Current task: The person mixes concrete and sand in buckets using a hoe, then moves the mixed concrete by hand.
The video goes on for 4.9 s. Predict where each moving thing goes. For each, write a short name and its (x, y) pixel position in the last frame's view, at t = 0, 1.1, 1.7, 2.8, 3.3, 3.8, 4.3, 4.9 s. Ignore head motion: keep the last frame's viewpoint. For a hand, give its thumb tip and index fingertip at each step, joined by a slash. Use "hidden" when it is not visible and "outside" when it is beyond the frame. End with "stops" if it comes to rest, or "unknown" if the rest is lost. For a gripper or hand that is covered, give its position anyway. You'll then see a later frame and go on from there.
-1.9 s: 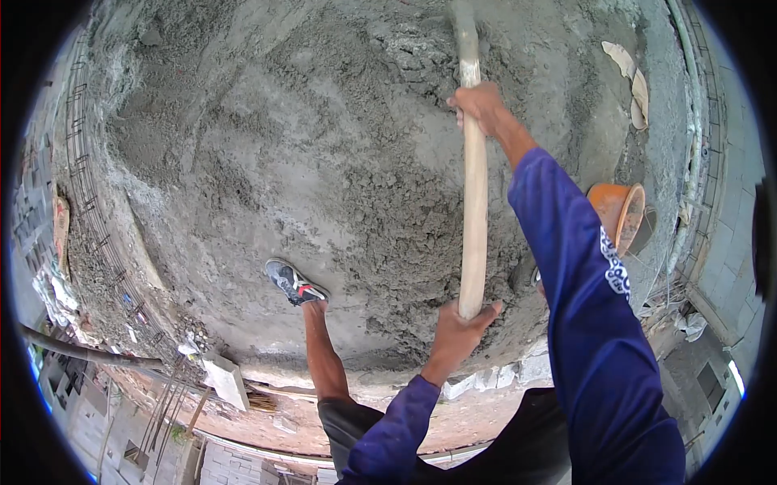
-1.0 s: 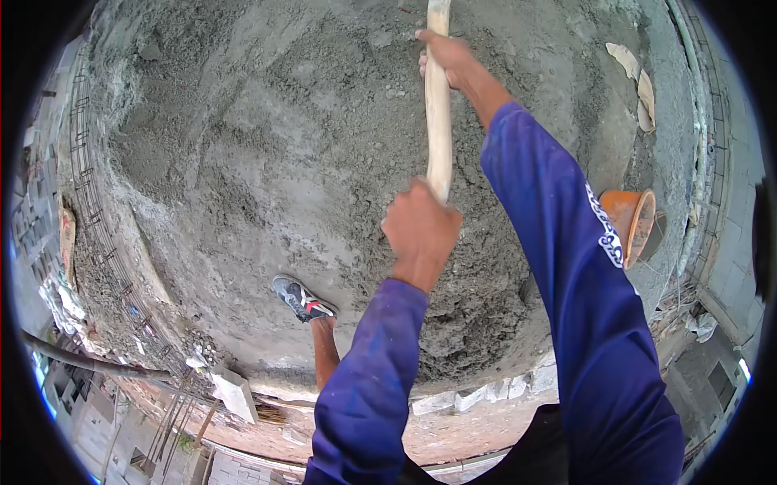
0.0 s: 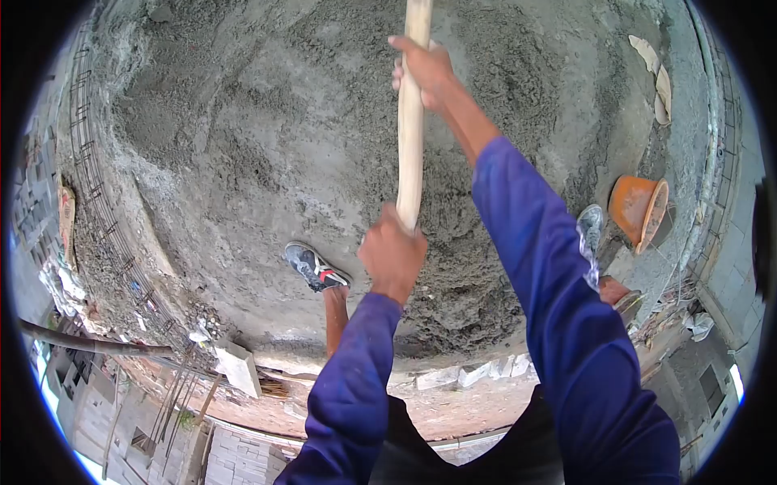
wooden-handled hoe: (412, 103) (585, 117) (508, 312) (517, 256) (553, 277) (599, 191) (512, 364) (545, 338)
left hand: (420, 237)/(402, 222) (567, 225)/(557, 206) (423, 464)/(418, 459) (473, 411)/(465, 398) (438, 447)/(432, 437) (564, 325)/(557, 307) outside (523, 475)/(512, 469)
right hand: (392, 47)/(404, 54) (581, 62)/(574, 73) (484, 320)/(487, 323) (496, 255)/(503, 254) (542, 276)/(544, 279) (588, 166)/(584, 178) (492, 360)/(497, 361) (528, 312)/(539, 304)

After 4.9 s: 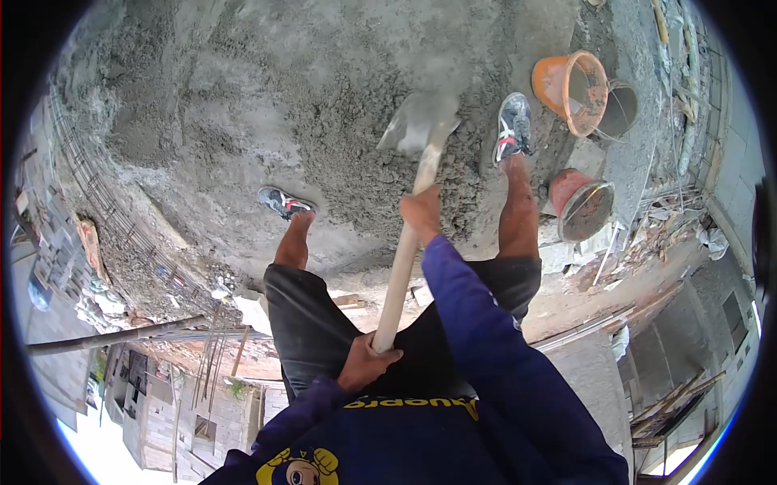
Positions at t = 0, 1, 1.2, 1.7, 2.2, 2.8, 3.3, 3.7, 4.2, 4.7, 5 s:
wooden-handled hoe: (415, 212) (407, 259) (427, 260) (405, 273) (411, 289) (380, 276) (423, 287) (417, 306) (450, 287) (434, 242) (430, 256)
left hand: (405, 350)/(398, 343) (405, 357)/(398, 339) (448, 352)/(441, 345) (458, 321)/(452, 319) (432, 363)/(425, 358) (421, 313)/(416, 303) (453, 361)/(443, 358) (423, 364)/(413, 360) (434, 383)/(425, 386) (451, 355)/(442, 367) (447, 352)/(441, 367)
right hand: (410, 194)/(428, 187) (403, 217)/(411, 213) (417, 228)/(422, 227) (359, 279)/(363, 272) (403, 247)/(405, 246) (350, 246)/(353, 239) (412, 247)/(414, 247) (404, 281)/(409, 275) (428, 309)/(434, 294) (593, 120)/(573, 125) (577, 117)/(574, 107)

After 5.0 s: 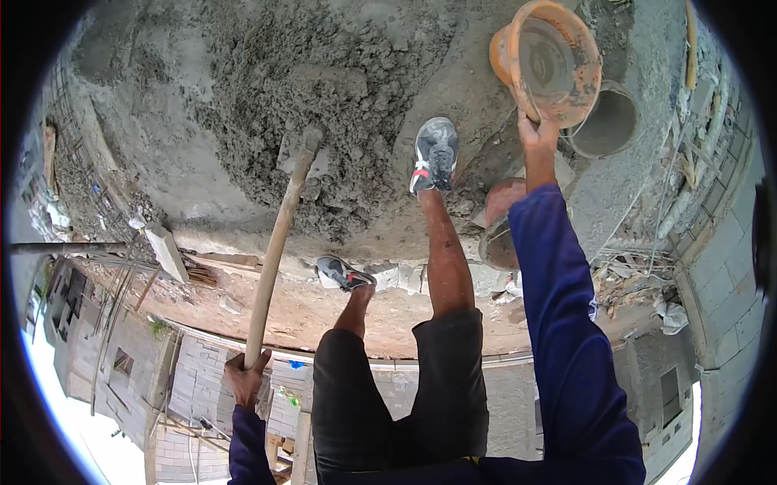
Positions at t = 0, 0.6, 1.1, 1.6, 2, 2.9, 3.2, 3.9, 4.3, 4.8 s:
wooden-handled hoe: (280, 230) (252, 283) (228, 330) (225, 320) (246, 274) (259, 245) (291, 255) (321, 232) (268, 158) (310, 220)
orange plastic bucket: (545, 64) (374, 153) (304, 205) (253, 230) (220, 209) (562, 13) stops
left hand: (265, 354)/(258, 368) (253, 349)/(249, 364) (239, 347)/(231, 346) (233, 342)/(223, 341) (232, 337)/(229, 346) (242, 341)/(239, 345) (311, 361)/(308, 362) (333, 340)/(333, 337) (327, 291)/(326, 286) (351, 340)/(350, 338)
right hand: (539, 101)/(540, 91) (418, 192)/(424, 161) (325, 252)/(321, 223) (285, 270)/(250, 260) (294, 243)/(237, 239) (342, 161)/(365, 157) (277, 220)/(288, 219) (316, 188)/(322, 186) (241, 116)/(248, 111) (264, 200)/(270, 192)

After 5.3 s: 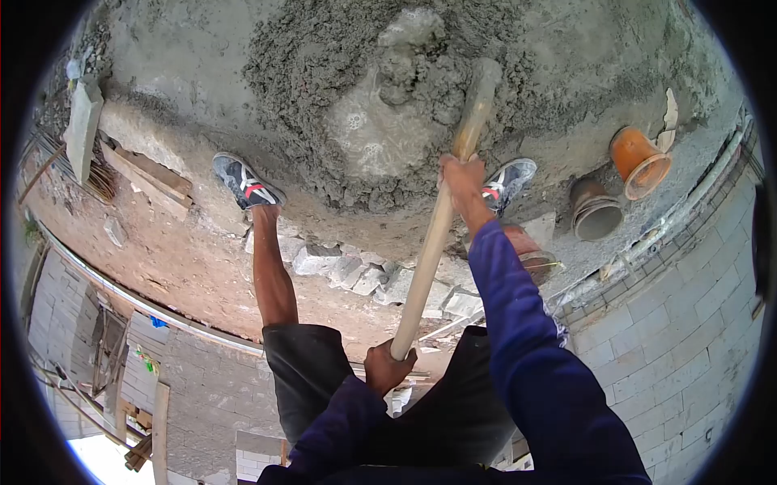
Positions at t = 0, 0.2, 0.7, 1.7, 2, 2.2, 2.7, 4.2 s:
wooden-handled hoe: (446, 200) (492, 196) (456, 182) (459, 177) (490, 58) (434, 50) (541, 144) (551, 174)
left hand: (415, 351)/(404, 347) (413, 340)/(406, 336) (443, 337)/(425, 342) (426, 335)/(411, 330) (422, 212)/(406, 212) (441, 194)/(425, 201) (453, 287)/(442, 282) (505, 274)/(486, 265)
right hand: (443, 156)/(447, 158) (490, 146)/(500, 144) (450, 130)/(455, 131) (449, 154)/(457, 155) outside outside (546, 83)/(551, 86) (554, 121)/(554, 122)

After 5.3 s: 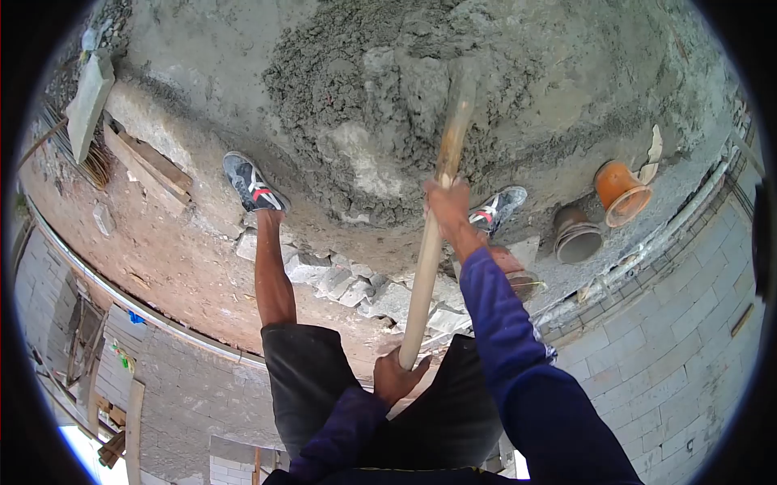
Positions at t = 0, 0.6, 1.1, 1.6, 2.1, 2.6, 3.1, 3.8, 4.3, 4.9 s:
wooden-handled hoe: (437, 212) (384, 73) (410, 218) (301, 100) (387, 212) (302, 192) (440, 246) (362, 221) (399, 238) (497, 205)
left hand: (427, 358)/(412, 353) (386, 208)/(366, 222) (398, 373)/(389, 369) (338, 244)/(326, 236) (387, 381)/(382, 372) (385, 313)/(378, 320) (416, 382)/(411, 377) (260, 317)/(256, 309) (300, 359)/(291, 357) (420, 298)/(408, 291)
right hand: (427, 184)/(434, 183) (386, 7)/(395, 7) (382, 213)/(391, 209) (287, 47)/(297, 47) (348, 215)/(356, 212) (286, 167)/(300, 149) (410, 256)/(416, 249) (386, 183)/(391, 184) (412, 198)/(415, 200) (518, 161)/(519, 162)

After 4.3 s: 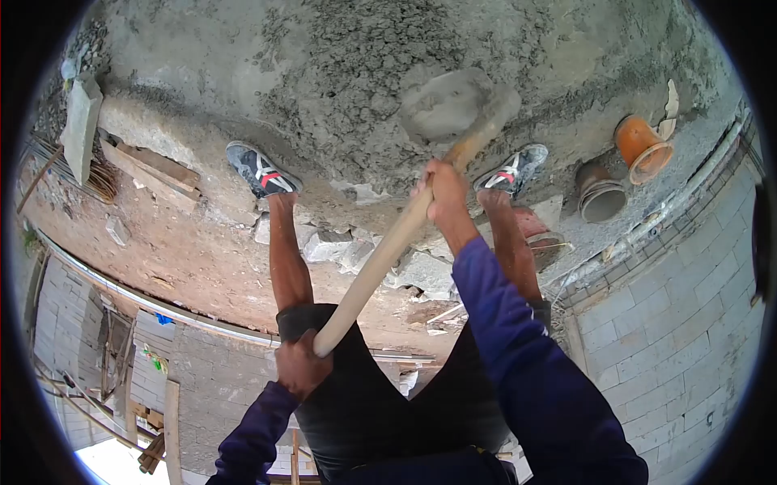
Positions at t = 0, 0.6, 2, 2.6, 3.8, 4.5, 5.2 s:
wooden-handled hoe: (419, 209) (520, 165) (545, 171) (418, 222) (330, 215) (414, 233) (420, 198)
left hand: (326, 346)/(316, 345) (446, 270)/(434, 264) (445, 267)/(437, 258) (397, 346)/(375, 349) (233, 310)/(228, 309) (379, 372)/(374, 370) (372, 352)/(357, 353)
right hand: (428, 164)/(432, 166) (537, 117)/(538, 118) (560, 129)/(563, 131) (416, 174)/(417, 177) (357, 172)/(363, 175) (410, 208)/(415, 208) (415, 176)/(408, 168)

